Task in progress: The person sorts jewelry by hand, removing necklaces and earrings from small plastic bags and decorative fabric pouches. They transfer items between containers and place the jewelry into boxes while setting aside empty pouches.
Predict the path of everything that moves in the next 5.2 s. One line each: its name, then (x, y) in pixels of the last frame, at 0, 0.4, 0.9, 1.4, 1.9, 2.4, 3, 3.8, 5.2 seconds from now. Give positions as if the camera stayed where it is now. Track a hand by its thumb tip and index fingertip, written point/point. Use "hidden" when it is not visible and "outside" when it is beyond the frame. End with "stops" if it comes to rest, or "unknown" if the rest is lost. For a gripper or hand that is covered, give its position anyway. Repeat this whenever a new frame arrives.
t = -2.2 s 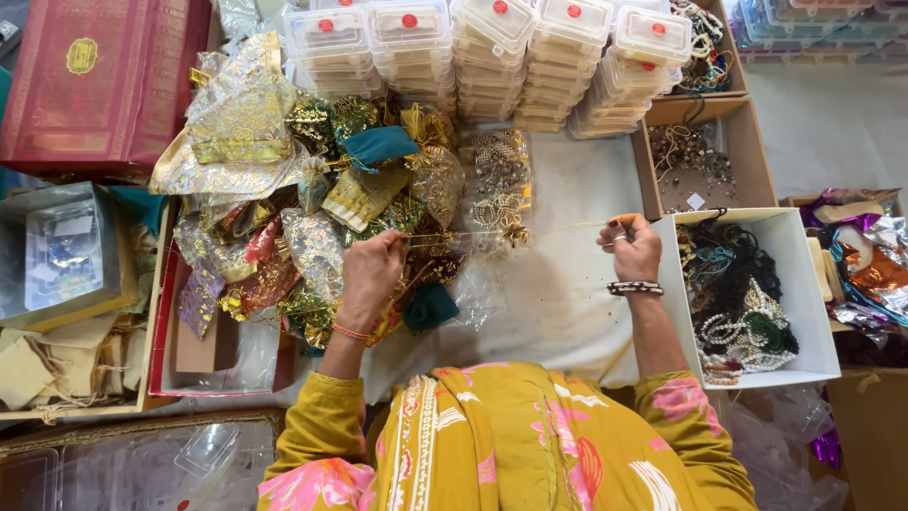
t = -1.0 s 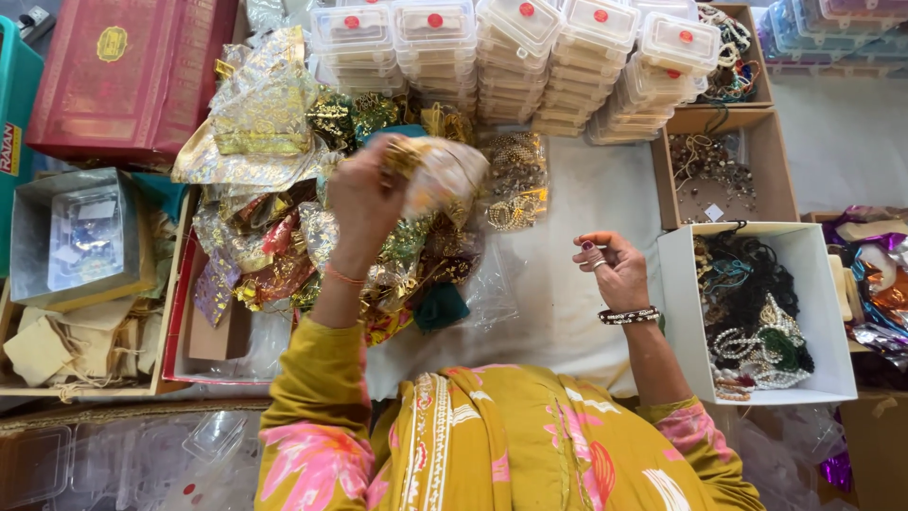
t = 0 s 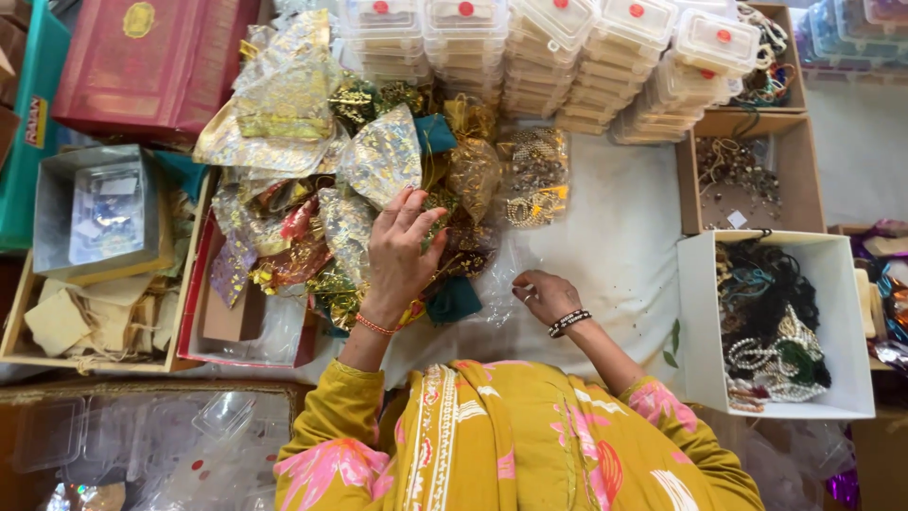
white and gold organza pouch: (282, 99) (282, 99) (282, 99) (276, 79) (282, 54) (491, 178) (502, 238) (524, 234) (504, 237)
left hand: (441, 230)/(440, 209) (307, 168)/(303, 154) (344, 121)/(340, 113) (338, 122)/(325, 109) (309, 99)/(293, 81) (513, 225)/(522, 197) (510, 243)/(520, 222) (534, 267)/(521, 229) (492, 265)/(494, 247)
right hand: (517, 290)/(517, 284) (532, 293)/(534, 286) (541, 297)/(542, 290) (542, 294)/(542, 287) (562, 278)/(562, 272) (515, 267)/(532, 229) (544, 270)/(545, 262) (528, 275)/(532, 271) (535, 231)/(542, 219)

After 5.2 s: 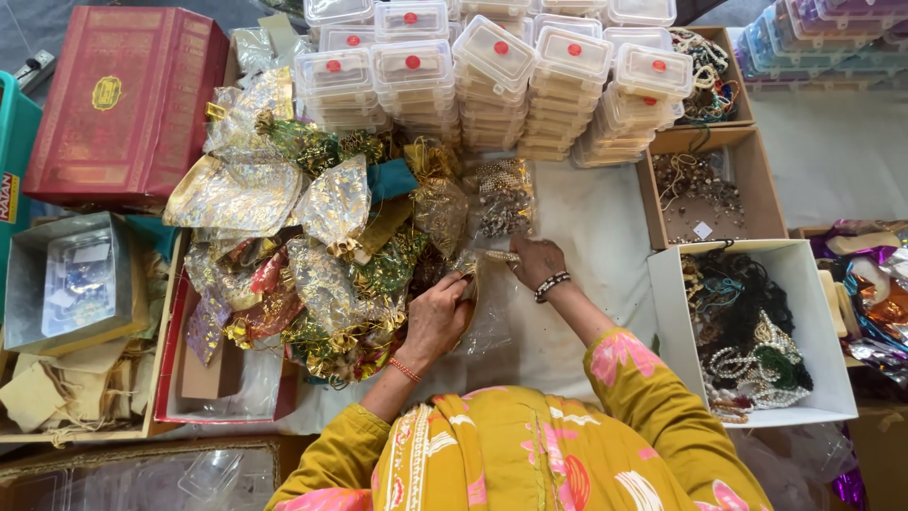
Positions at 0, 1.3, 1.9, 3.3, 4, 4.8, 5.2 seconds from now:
white and gold organza pouch: (471, 277) (484, 268) (470, 276) (484, 273) (507, 302) (528, 278) (544, 286)
plastic packet of gold jewelry: (511, 238) (525, 322) (519, 335) (519, 319) hidden hidden hidden
left hand: (465, 301)/(467, 284) (499, 307)/(522, 271) (506, 331)/(530, 297) (506, 339)/(534, 295) (485, 314)/(524, 281) (507, 341)/(486, 290) (492, 278)/(481, 246)
right hand: (509, 261)/(516, 249) (524, 318)/(523, 297) (516, 335)/(504, 308) (511, 333)/(517, 295) (540, 296)/(537, 270) (584, 267)/(575, 262) (587, 280)/(577, 275)

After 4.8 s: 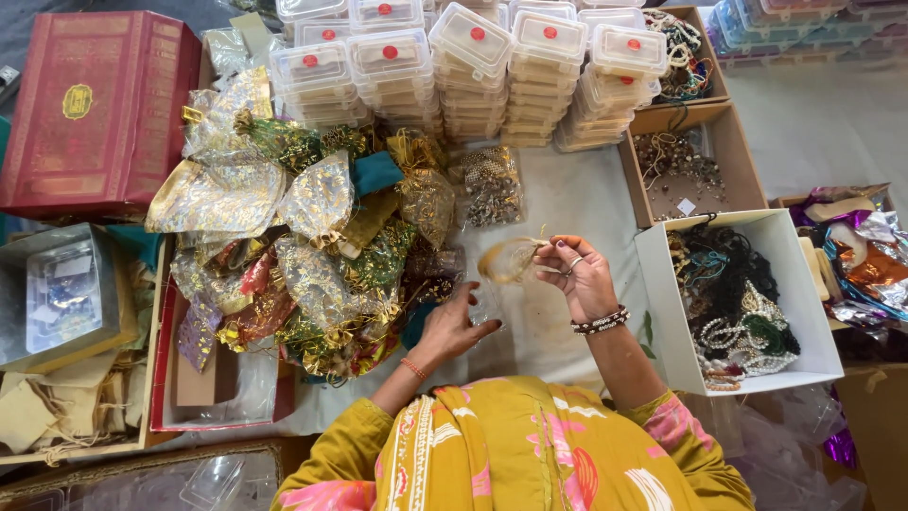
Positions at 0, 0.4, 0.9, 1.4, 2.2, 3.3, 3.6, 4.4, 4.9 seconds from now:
white and gold organza pouch: (511, 261) (526, 267) (520, 276) (509, 280) (522, 262) (480, 238) (381, 160) (353, 157) (353, 157)
white and gold organza pouch: hidden hidden (198, 148) (211, 149) (211, 149) (211, 149) (211, 149) (206, 155) (220, 112)
left hand: (496, 326)/(471, 278) (477, 265)/(463, 234) (488, 284)/(494, 254) (469, 268)/(471, 258) (418, 260)/(420, 234) (489, 236)/(491, 222) (377, 159)/(369, 158) (271, 161)/(266, 155) (333, 174)/(312, 152)
right hand: (565, 245)/(556, 241) (568, 258)/(557, 253) (571, 263)/(559, 259) (562, 269)/(551, 265) (650, 245)/(643, 241) (591, 267)/(583, 259) (579, 263)/(572, 252) (571, 272)/(562, 266) (562, 269)/(553, 265)

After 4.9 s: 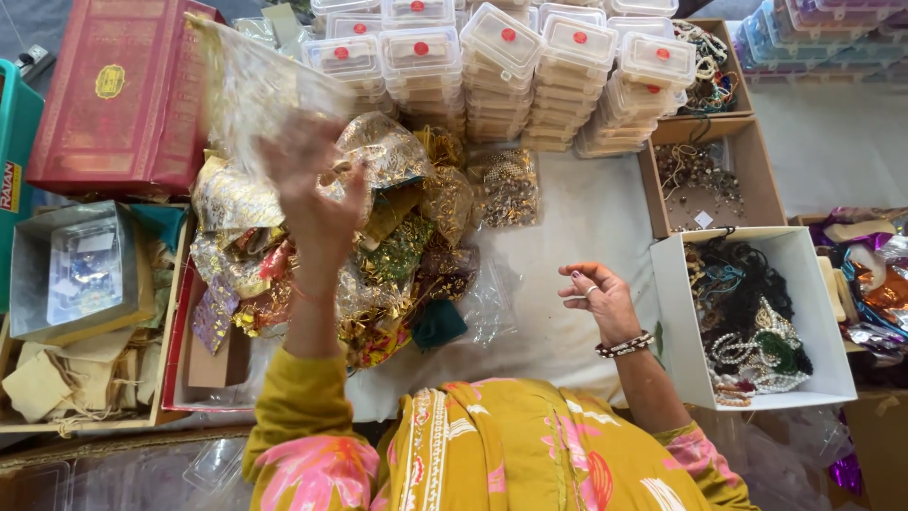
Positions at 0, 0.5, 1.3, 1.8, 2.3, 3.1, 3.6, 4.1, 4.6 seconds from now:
white and gold organza pouch: (263, 97) (516, 301) (505, 253) (519, 275) (514, 292) (500, 281) (478, 281) stops
plastic packet of silver jewelry: (508, 202) (508, 202) (508, 202) (508, 202) (508, 202) (508, 202) (502, 198) (497, 225) (511, 244)
left hand: (363, 165)/(345, 143) (492, 289)/(507, 250) (535, 287)/(526, 263) (515, 283)/(509, 264) (515, 291)/(517, 277) (476, 274)/(487, 268) (478, 291)/(486, 278) stops
right hand: (578, 275)/(569, 270) (547, 285)/(516, 273) (554, 272)/(553, 268) (537, 287)/(527, 278) (534, 287)/(528, 287) (532, 290)/(529, 293) (523, 218)/(516, 198) (511, 231)/(507, 222) (524, 245)/(530, 221)

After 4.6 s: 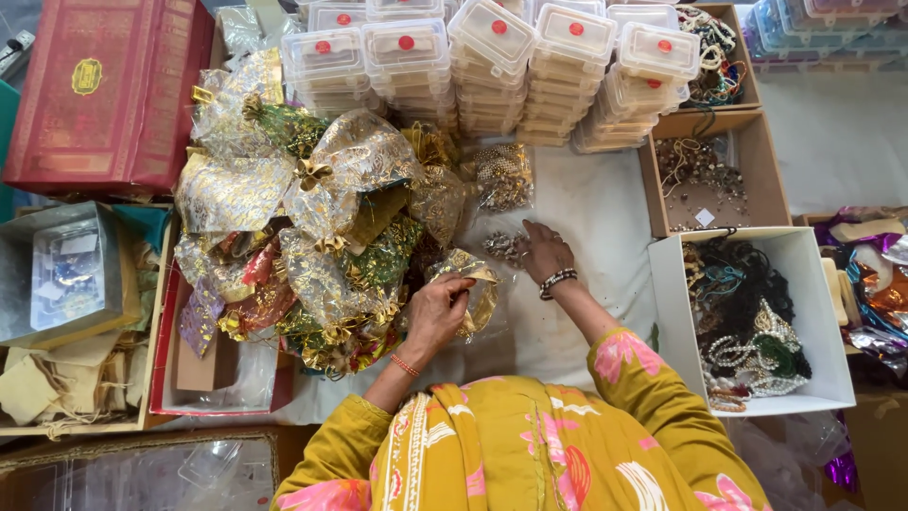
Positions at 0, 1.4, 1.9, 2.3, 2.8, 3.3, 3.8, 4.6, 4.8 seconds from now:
white and gold organza pouch: (465, 284) (461, 295) (466, 288) (462, 288) (462, 288) (459, 285) (468, 280) (465, 265) (468, 267)
plastic packet of silver jewelry: (505, 247) (499, 277) (542, 265) (559, 270) (555, 281) (550, 286) (533, 293) (516, 320) (521, 310)
left hand: (465, 293)/(473, 283) (494, 277)/(500, 270) (492, 280)/(487, 275) (479, 305)/(473, 300) (474, 304)/(473, 304) (476, 302)/(473, 302) (485, 287)/(483, 283) (500, 301)/(516, 269) (498, 312)/(516, 279)
right hand: (521, 245)/(527, 221) (508, 297)/(522, 259) (554, 268)/(554, 260) (568, 278)/(565, 268) (565, 287)/(562, 277) (559, 292)/(556, 280) (544, 299)/(543, 290) (509, 325)/(506, 307) (516, 309)/(518, 291)

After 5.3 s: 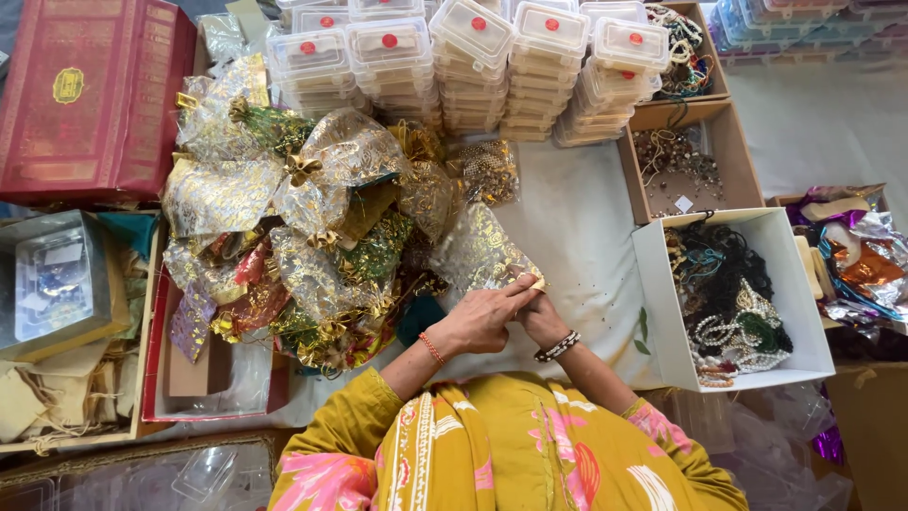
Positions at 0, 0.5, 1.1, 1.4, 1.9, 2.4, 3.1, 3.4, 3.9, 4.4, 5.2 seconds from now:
white and gold organza pouch: (480, 253) (494, 280) (488, 268) (517, 260) (507, 266) (500, 253) (506, 275) (429, 176) (357, 147) (351, 151) (351, 151)
left hand: (498, 329)/(536, 288) (480, 301)/(508, 256) (467, 285)/(470, 252) (490, 321)/(481, 282) (450, 277)/(454, 273) (417, 245)/(420, 248) (506, 283)/(508, 267) (418, 185)/(410, 190) (312, 175)/(329, 146) (270, 214)/(252, 190) (203, 190)/(206, 205)
right hand: (508, 308)/(506, 275) (542, 268)/(544, 243) (538, 251)/(532, 249) (555, 243)/(549, 239) (590, 236)/(586, 232) (622, 230)/(619, 230) (544, 274)/(538, 270) (543, 269)/(536, 262) (528, 276)/(521, 268) (532, 279)/(524, 273) (527, 282)/(519, 281)

